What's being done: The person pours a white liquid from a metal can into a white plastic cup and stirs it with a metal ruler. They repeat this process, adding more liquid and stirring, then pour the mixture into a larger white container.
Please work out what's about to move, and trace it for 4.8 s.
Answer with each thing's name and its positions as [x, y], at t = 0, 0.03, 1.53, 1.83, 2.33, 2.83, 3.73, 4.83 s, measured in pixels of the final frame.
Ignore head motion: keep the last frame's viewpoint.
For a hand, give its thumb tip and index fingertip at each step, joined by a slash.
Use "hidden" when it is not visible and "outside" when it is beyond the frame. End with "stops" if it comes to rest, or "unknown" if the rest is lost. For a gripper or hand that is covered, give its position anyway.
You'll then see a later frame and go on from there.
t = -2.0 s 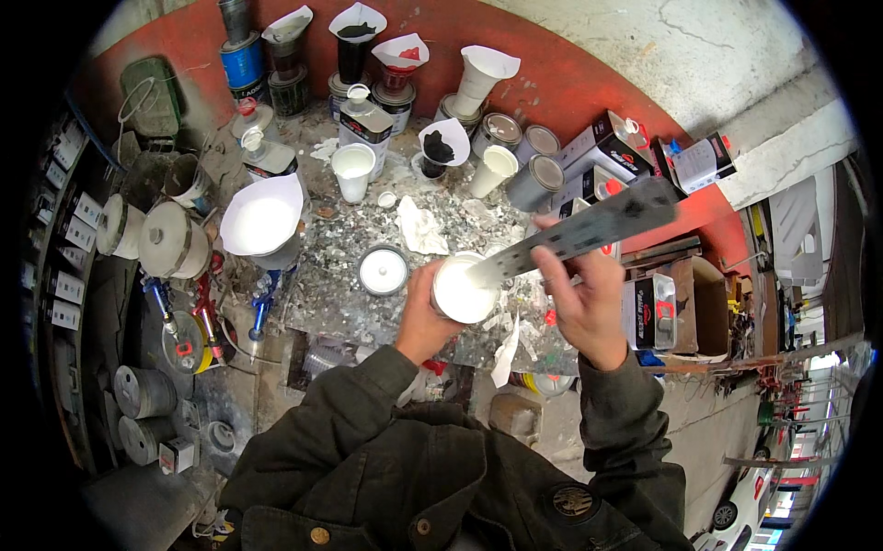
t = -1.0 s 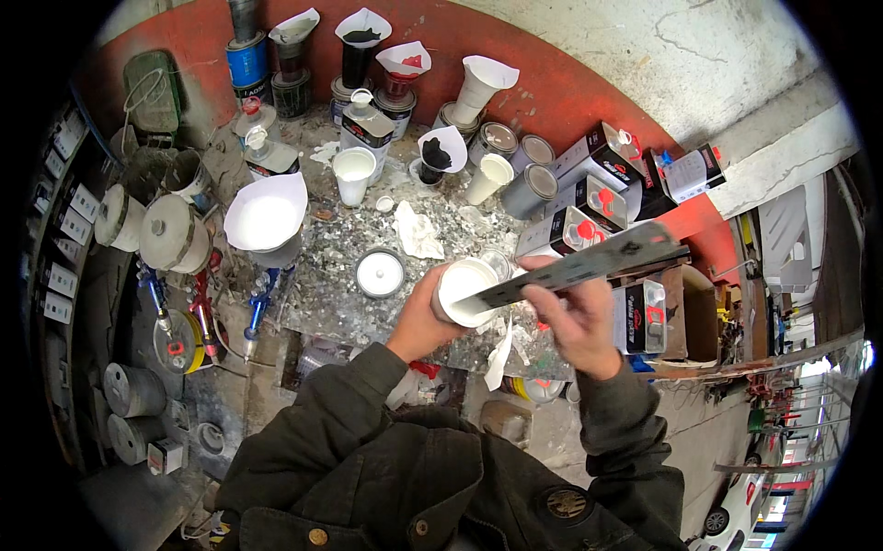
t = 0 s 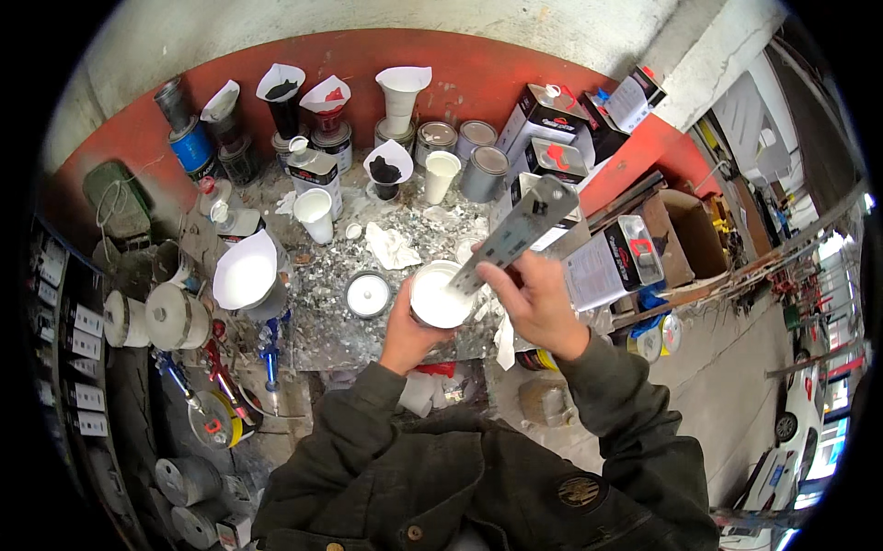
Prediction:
white plastic mixing cup: [441, 296] [440, 295] [418, 302] [426, 300] [457, 298] [477, 298] stops
slotted metal stirring ruler: [510, 238] [513, 243] [356, 213] [370, 220] [438, 220] [486, 225] [494, 214] [496, 212]
uncapped rectangular metal can with red handle: [614, 263] [614, 263] [614, 263] [614, 258] [592, 281] [560, 274] stops
left hand: [459, 330]/[429, 274] [458, 331]/[429, 275] [447, 322]/[420, 292] [461, 318]/[433, 295] [481, 315]/[440, 280] [493, 315]/[459, 281] stops
right hand: [483, 272]/[488, 258] [481, 277]/[485, 262] [596, 286]/[641, 287] [608, 280]/[653, 267] [609, 319]/[636, 253] [598, 316]/[601, 234] [597, 303]/[588, 223] [600, 304]/[591, 228]

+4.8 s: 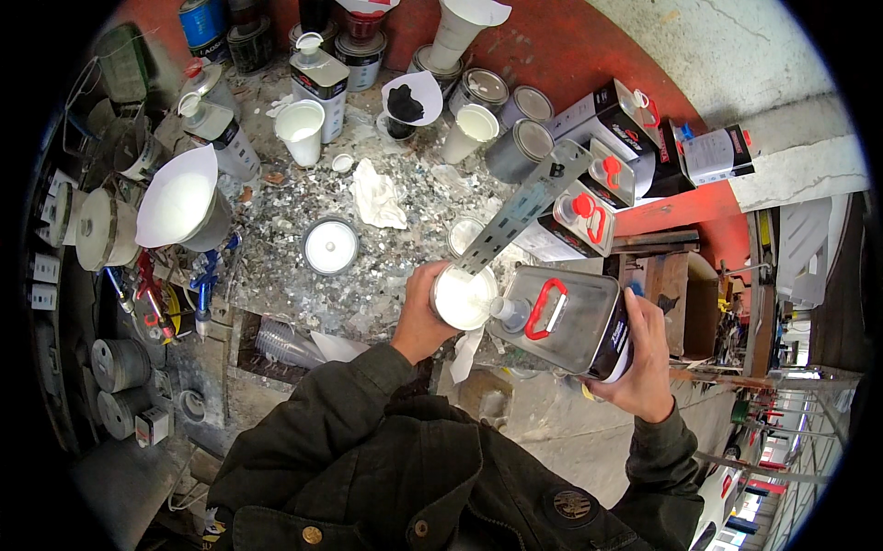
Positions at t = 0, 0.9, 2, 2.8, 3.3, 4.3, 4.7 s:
white plastic mixing cup: [465, 296] [467, 298] [396, 305] [420, 315] [421, 306] [423, 289] [424, 288]
slotted metal stirring ruler: [521, 208] [525, 210] [409, 175] [506, 224] [552, 271] [551, 282] [605, 287]
uncapped rectangular metal can with red handle: [566, 322] [567, 326] [602, 311] [625, 327] stops
left hand: [473, 322]/[451, 269] [475, 323]/[454, 270] [424, 346]/[402, 286] [429, 363]/[423, 280] [432, 354]/[423, 271] [439, 337]/[418, 254] [439, 331]/[420, 253]
right hand: [590, 374]/[627, 290] [593, 378]/[630, 296] [590, 333]/[638, 352] [465, 280]/[485, 258] [495, 323]/[508, 299] [497, 305]/[491, 284] [529, 310]/[536, 267]

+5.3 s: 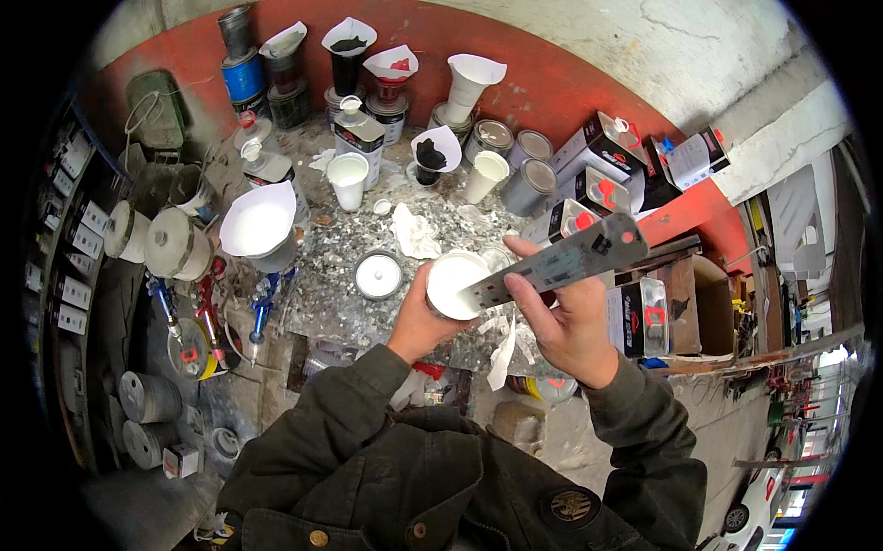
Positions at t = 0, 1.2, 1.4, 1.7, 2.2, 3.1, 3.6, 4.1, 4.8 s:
white plastic mixing cup: [457, 287] [469, 254] [473, 263] [480, 278] [492, 306] [506, 296] [504, 296] [506, 301] [497, 294]
slotted metal stirring ruler: [555, 266] [607, 179] [580, 228] [586, 185] [587, 293] [588, 246] [618, 246] [620, 249] [630, 238]
left hand: [478, 322]/[451, 260] [484, 302]/[483, 269] [498, 312]/[501, 279] [493, 307]/[496, 275] [506, 345]/[502, 289] [515, 334]/[504, 271] [512, 335]/[504, 272] [511, 345]/[509, 272] [503, 332]/[490, 268]
right hand: [513, 282]/[512, 248] [571, 243]/[595, 242] [543, 279]/[563, 276] [549, 257]/[573, 250] [562, 313]/[581, 330] [555, 260]/[569, 225] [592, 268]/[590, 255] [584, 280]/[579, 258] [586, 258]/[589, 227]

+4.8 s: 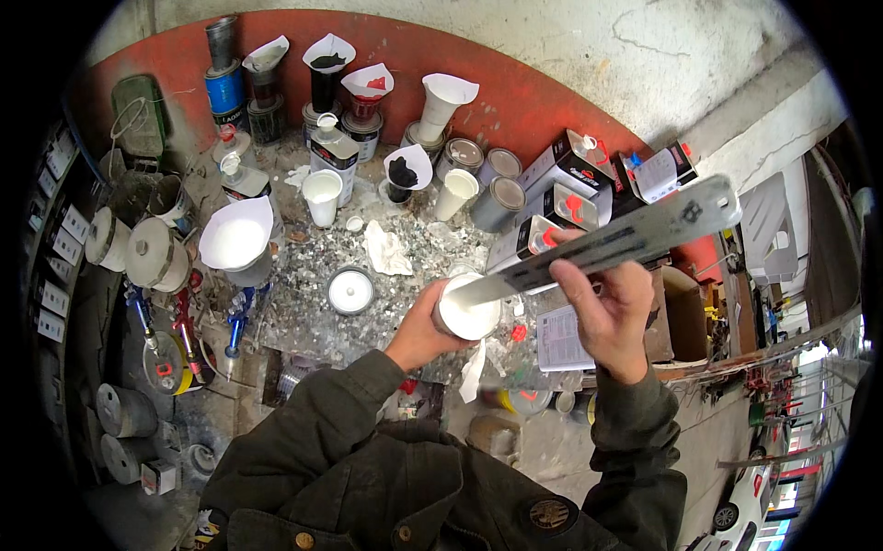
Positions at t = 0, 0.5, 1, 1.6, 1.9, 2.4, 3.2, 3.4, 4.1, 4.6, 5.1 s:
white plastic mixing cup: [468, 309] [465, 305] [463, 303] [459, 305] [459, 300] [457, 306] [448, 299] [445, 291] [434, 288] stops
slotted metal stirring ruler: [593, 251] [559, 287] [571, 256] [583, 237] [561, 278] [571, 241] [554, 231] [542, 262] [519, 246] [550, 201] [550, 209]
left hand: [474, 345]/[461, 284] [472, 343]/[457, 281] [471, 344]/[455, 279] [466, 342]/[450, 278] [467, 338]/[449, 276] [465, 342]/[450, 280] [459, 335]/[440, 273] [461, 329]/[438, 269] [453, 327]/[430, 269] stops
right hand: [551, 271]/[554, 242] [516, 305]/[516, 276] [529, 283]/[533, 273] [540, 259]/[550, 251] [515, 303]/[517, 292] [533, 267]/[540, 258] [512, 264]/[519, 255] [495, 294]/[499, 277] [487, 283]/[497, 275] [511, 250]/[522, 238] [495, 265]/[511, 254]

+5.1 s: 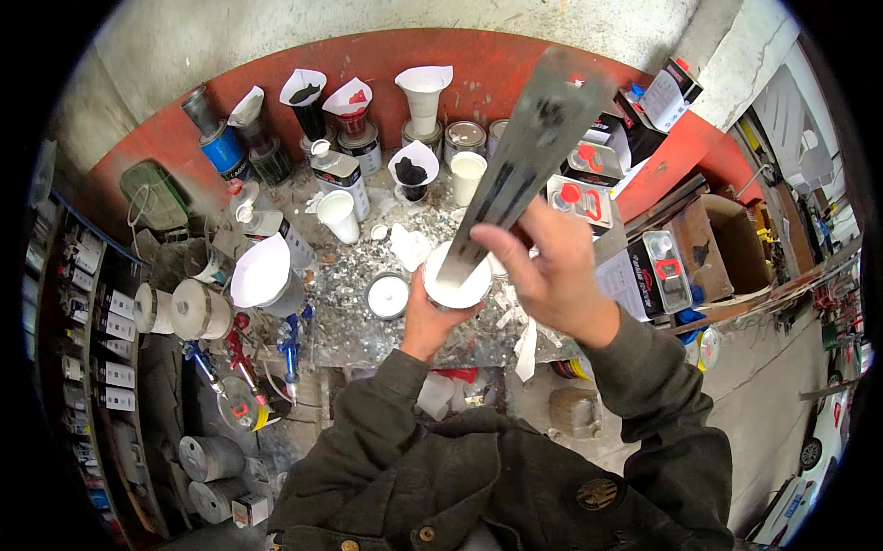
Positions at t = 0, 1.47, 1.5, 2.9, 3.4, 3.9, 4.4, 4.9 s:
white plastic mixing cup: [457, 277] [483, 285] [482, 285] [452, 281] [399, 296] [317, 316] [233, 308] [219, 300]
slotted metal stirring ruler: [519, 165] [522, 204] [521, 207] [540, 165] [419, 222] [279, 228] [139, 191] [133, 189]
left hand: [481, 307]/[445, 257] [501, 319]/[468, 258] [501, 320]/[469, 258] [474, 315]/[437, 256] [428, 325]/[382, 275] [352, 339]/[301, 297] [267, 328]/[227, 293] [250, 315]/[213, 288]
right hand: [477, 239]/[492, 223] [488, 247]/[482, 214] [485, 252]/[478, 221] [492, 226]/[491, 209] [394, 281]/[381, 256] [280, 294]/[258, 269] [152, 250]/[140, 227] [129, 207]/[125, 186]

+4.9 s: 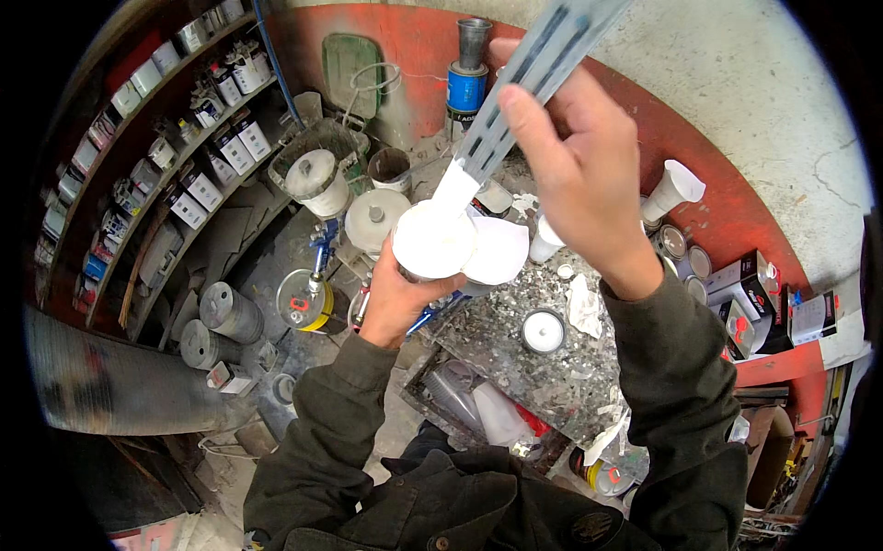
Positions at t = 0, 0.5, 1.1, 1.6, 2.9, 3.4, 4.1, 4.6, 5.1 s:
white plastic mixing cup: [433, 242] [434, 240] [425, 239] [424, 247] [465, 308] [564, 391] [599, 390] [602, 384] [616, 395]
slotted metal stirring ruler: [517, 94] [569, 131] [631, 168] [639, 175] [694, 230] [568, 283] [608, 299] [624, 305] [657, 333]
uncapped rectangular metal can with red handle: [738, 430] [738, 430] [738, 430] [738, 430] [738, 430] [738, 430] [703, 443] [701, 446] [684, 431]
left hand: [464, 284]/[428, 223] [466, 274]/[432, 221] [459, 275]/[436, 233] [456, 280]/[428, 239] [496, 349]/[460, 284] [569, 422]/[570, 375] [606, 422]/[599, 367] [600, 410]/[595, 360] [610, 420]/[613, 367]
right hand: [502, 106]/[497, 74] [572, 123]/[570, 87] [638, 163]/[638, 131] [641, 174]/[644, 144] [649, 250]/[650, 188] [644, 383]/[666, 357] [688, 457]/[717, 476] [682, 480]/[740, 451] [678, 479]/[735, 419]

